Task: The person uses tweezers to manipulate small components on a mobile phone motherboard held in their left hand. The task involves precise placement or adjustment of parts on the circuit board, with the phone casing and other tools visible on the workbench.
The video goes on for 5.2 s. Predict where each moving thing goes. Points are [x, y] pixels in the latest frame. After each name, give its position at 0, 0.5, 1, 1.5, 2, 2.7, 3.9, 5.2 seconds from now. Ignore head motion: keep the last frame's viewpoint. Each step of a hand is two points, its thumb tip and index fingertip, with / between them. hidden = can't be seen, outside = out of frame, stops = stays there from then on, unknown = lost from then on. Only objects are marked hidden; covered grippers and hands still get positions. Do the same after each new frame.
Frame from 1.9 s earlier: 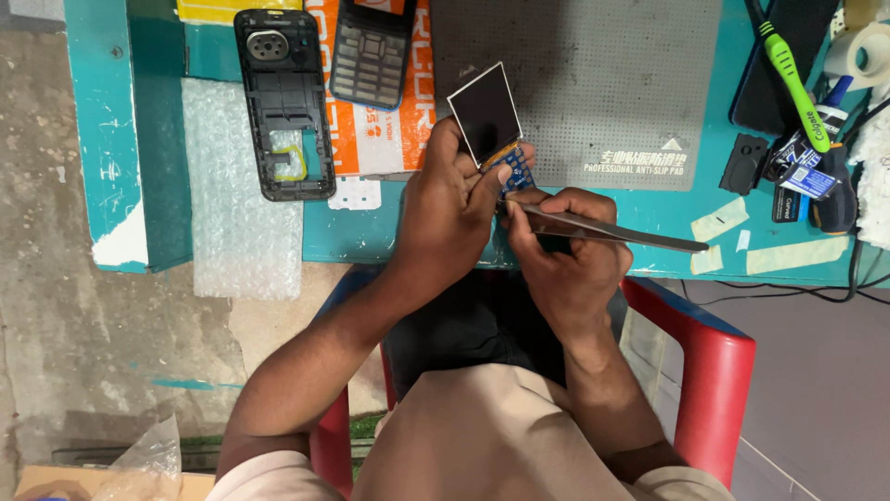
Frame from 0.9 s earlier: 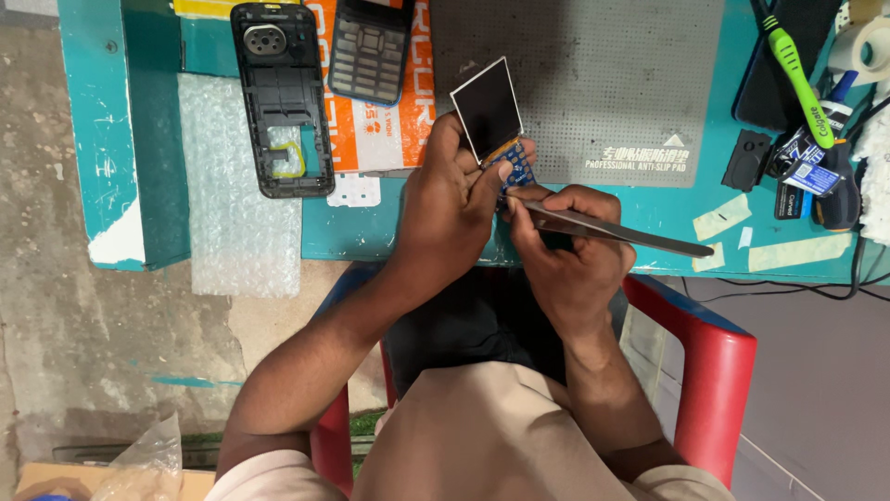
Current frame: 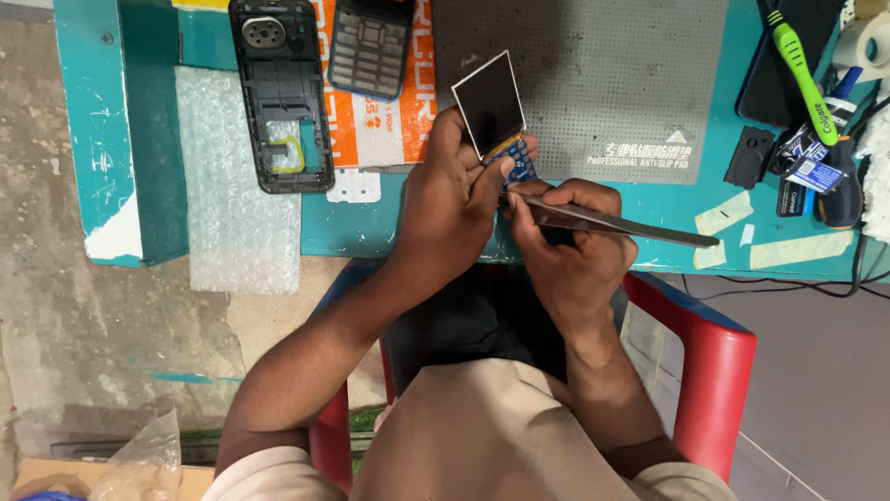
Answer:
long metal tweezers: [612, 221] [611, 220] [612, 220] [611, 219] [612, 217] [610, 214] [634, 201] [683, 213]
right hand: [515, 197]/[548, 192] [515, 197]/[547, 191] [514, 195]/[547, 191] [513, 195]/[543, 191] [513, 193]/[544, 189] [514, 193]/[546, 188] [534, 197]/[567, 181] [591, 210]/[625, 196]

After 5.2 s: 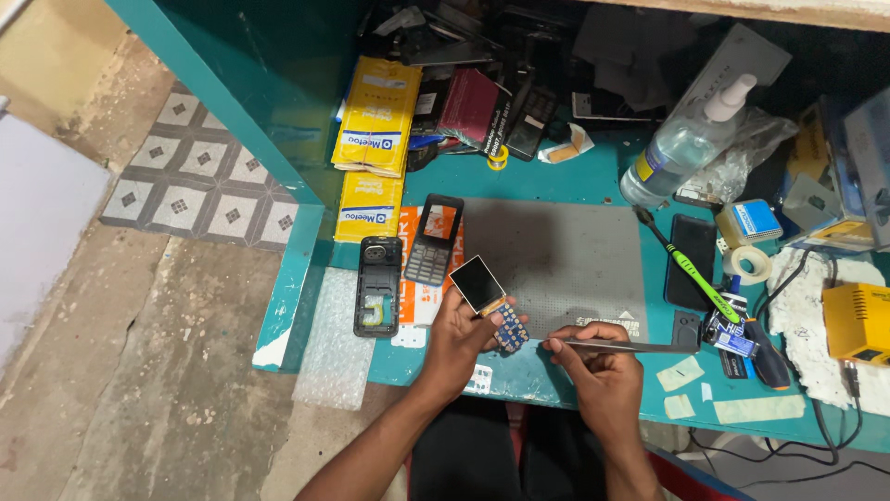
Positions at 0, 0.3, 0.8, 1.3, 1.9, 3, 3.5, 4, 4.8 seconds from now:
long metal tweezers: [617, 345] [617, 347] [615, 350] [612, 360] [600, 364] [584, 368] stops
left hand: [499, 319]/[488, 284] [501, 319]/[490, 287] [499, 317]/[487, 286] [499, 311]/[488, 285] [505, 318]/[490, 286] [513, 322]/[497, 295] stops
right hand: [559, 345]/[578, 335] [558, 347]/[577, 337] [552, 348]/[573, 340] [554, 345]/[570, 335] [547, 346]/[569, 338] [532, 342]/[552, 339] stops

